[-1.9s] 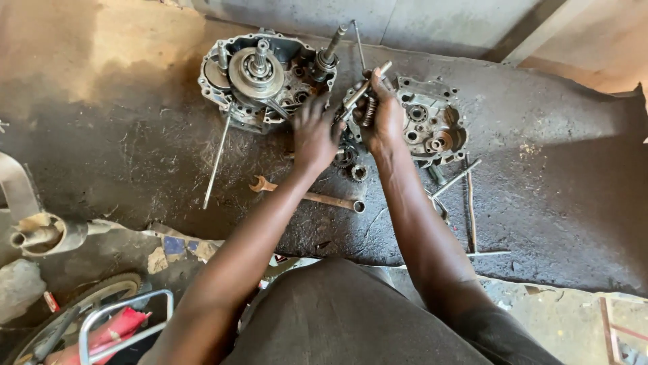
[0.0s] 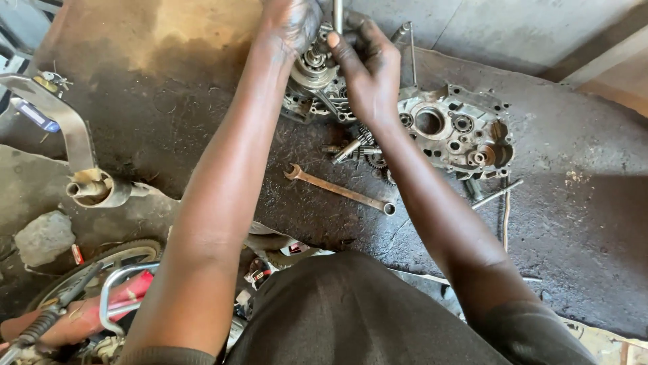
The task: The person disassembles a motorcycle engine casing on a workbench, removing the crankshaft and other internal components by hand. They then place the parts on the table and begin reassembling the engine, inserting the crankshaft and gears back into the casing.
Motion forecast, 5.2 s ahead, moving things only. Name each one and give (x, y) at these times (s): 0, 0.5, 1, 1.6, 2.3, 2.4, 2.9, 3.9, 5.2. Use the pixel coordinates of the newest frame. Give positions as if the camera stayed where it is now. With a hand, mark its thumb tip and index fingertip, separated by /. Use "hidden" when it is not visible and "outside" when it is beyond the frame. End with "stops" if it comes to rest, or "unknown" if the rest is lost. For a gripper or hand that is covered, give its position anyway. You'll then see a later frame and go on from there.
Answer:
smooth steel rod: (337, 18) (359, 26) (357, 23) (366, 33) (374, 42) (402, 47) hidden hidden hidden
right hand: (330, 38)/(337, 19) (371, 22)/(358, 48) (364, 30)/(352, 55) (362, 32)/(351, 48) (379, 74)/(368, 85) (399, 78)/(390, 86) (400, 103)/(401, 102) (359, 115)/(365, 90) (365, 131)/(368, 135)

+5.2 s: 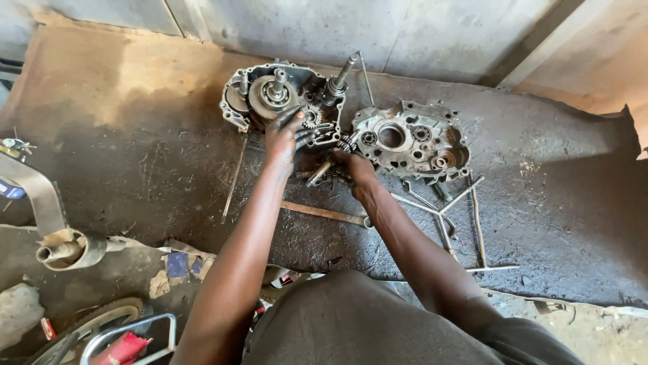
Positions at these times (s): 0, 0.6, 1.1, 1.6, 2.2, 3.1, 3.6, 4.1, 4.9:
long transmission shaft with small gears: (332, 159) (347, 151) (332, 158) (326, 156) (328, 155) (329, 161) (346, 169) (330, 127) (320, 92)
small steel gear: (309, 118) (307, 115) (314, 110) (315, 117) (320, 120) (316, 127) (330, 144) (326, 128) hidden
left hand: (300, 113)/(298, 108) (299, 112)/(296, 106) (306, 100)/(302, 99) (306, 103)/(302, 104) (314, 108)/(315, 97) (314, 115)/(317, 95) (333, 152)/(327, 129) (322, 120)/(314, 115) (292, 73)/(270, 68)
right hand: (333, 152)/(336, 155) (348, 133)/(341, 138) (326, 134)/(323, 144) (314, 141)/(319, 143) (319, 138)/(318, 144) (322, 138)/(317, 150) (337, 151)/(333, 154) (336, 128)/(326, 112) (313, 103)/(318, 94)

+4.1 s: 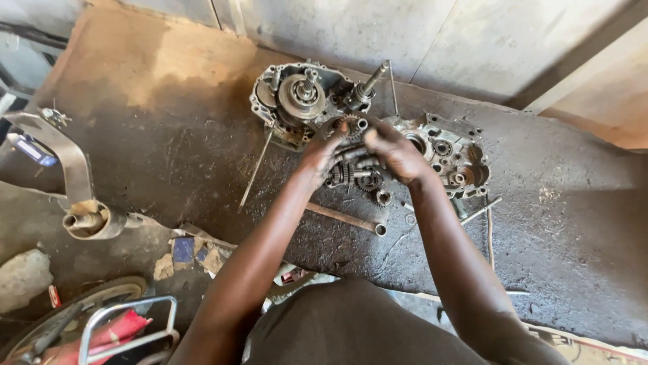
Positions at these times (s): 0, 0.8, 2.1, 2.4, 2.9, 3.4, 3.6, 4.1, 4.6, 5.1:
long transmission shaft with small gears: (354, 132) (346, 97) (342, 106) (340, 106) (337, 107) (337, 111) (334, 113) (336, 117) stops
left hand: (348, 124)/(339, 119) (324, 76)/(303, 69) (317, 85)/(307, 85) (317, 84)/(307, 84) (318, 85)/(307, 85) (318, 83)/(309, 88) (317, 84)/(308, 85) (320, 86)/(308, 86) (319, 89)/(306, 87) (316, 92)/(305, 87)
right hand: (362, 133)/(352, 117) (339, 107)/(344, 99) (330, 119)/(332, 115) (327, 119)/(328, 117) (325, 131)/(324, 126) (332, 105)/(333, 99) (341, 105)/(346, 106) (338, 112)/(340, 103) stops

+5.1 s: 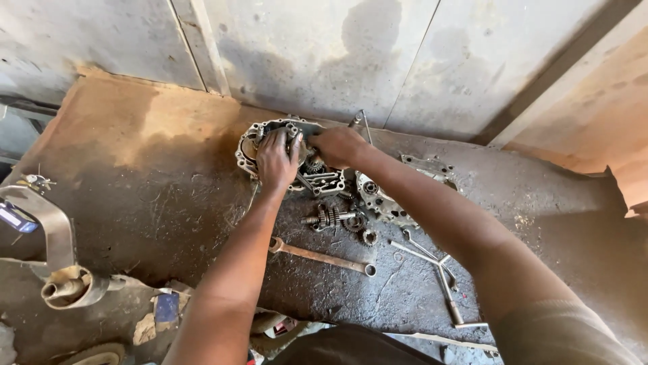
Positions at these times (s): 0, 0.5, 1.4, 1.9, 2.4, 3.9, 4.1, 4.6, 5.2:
transmission shaft with stacked gear cluster: (328, 218) (328, 218) (328, 218) (328, 218) (324, 213) (331, 202) (329, 205) (336, 216) (348, 156)
left hand: (296, 136)/(286, 132) (298, 135)/(287, 132) (298, 134)/(288, 130) (299, 135)/(287, 131) (297, 134)/(286, 131) (321, 180)/(321, 179) (325, 191)/(323, 184) (322, 206)/(326, 209) (333, 159)/(331, 122)
right hand: (315, 152)/(319, 149) (315, 149)/(320, 148) (315, 153)/(320, 149) (333, 209)/(328, 199) (336, 225)/(307, 214) (342, 177)/(318, 196) (340, 185)/(325, 198) (351, 217)/(343, 212) (345, 151)/(346, 151)

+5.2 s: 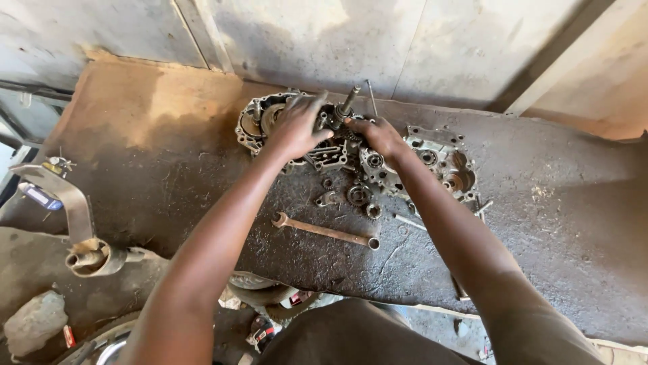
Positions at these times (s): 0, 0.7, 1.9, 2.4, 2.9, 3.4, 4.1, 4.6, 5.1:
transmission shaft with stacked gear cluster: (349, 129) (340, 133) stops
left hand: (330, 132)/(327, 93) (321, 143)/(313, 125) (320, 137)/(318, 126) (318, 139)/(317, 126) (317, 135)/(320, 124) (321, 134)/(321, 122) (329, 136)/(318, 126) (333, 135)/(315, 133) (325, 131)/(320, 126)
right hand: (341, 123)/(345, 124) (327, 146)/(331, 126) (327, 136)/(331, 122) (324, 136)/(332, 126) (324, 135)/(338, 138) (325, 134)/(338, 135) (329, 136)/(341, 135) (327, 136)/(339, 138) (330, 132)/(342, 137)

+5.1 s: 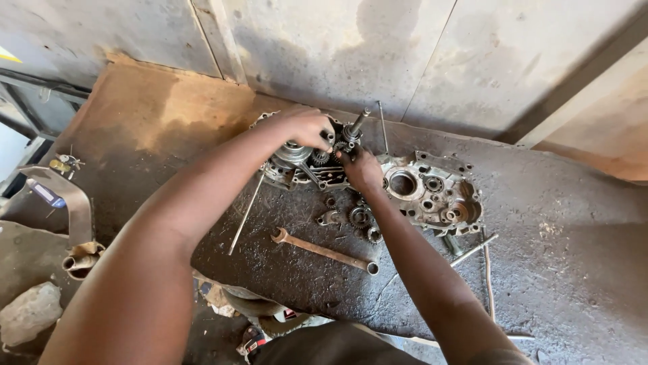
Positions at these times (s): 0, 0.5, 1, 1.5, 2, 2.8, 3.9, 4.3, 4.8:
left hand: (330, 151)/(326, 145) (338, 145)/(332, 143) (338, 141)/(332, 140) (337, 140)/(331, 141) (329, 152)/(320, 143) (335, 145)/(335, 135) (327, 141)/(329, 132) (316, 135)/(330, 127) (316, 138)/(328, 133)

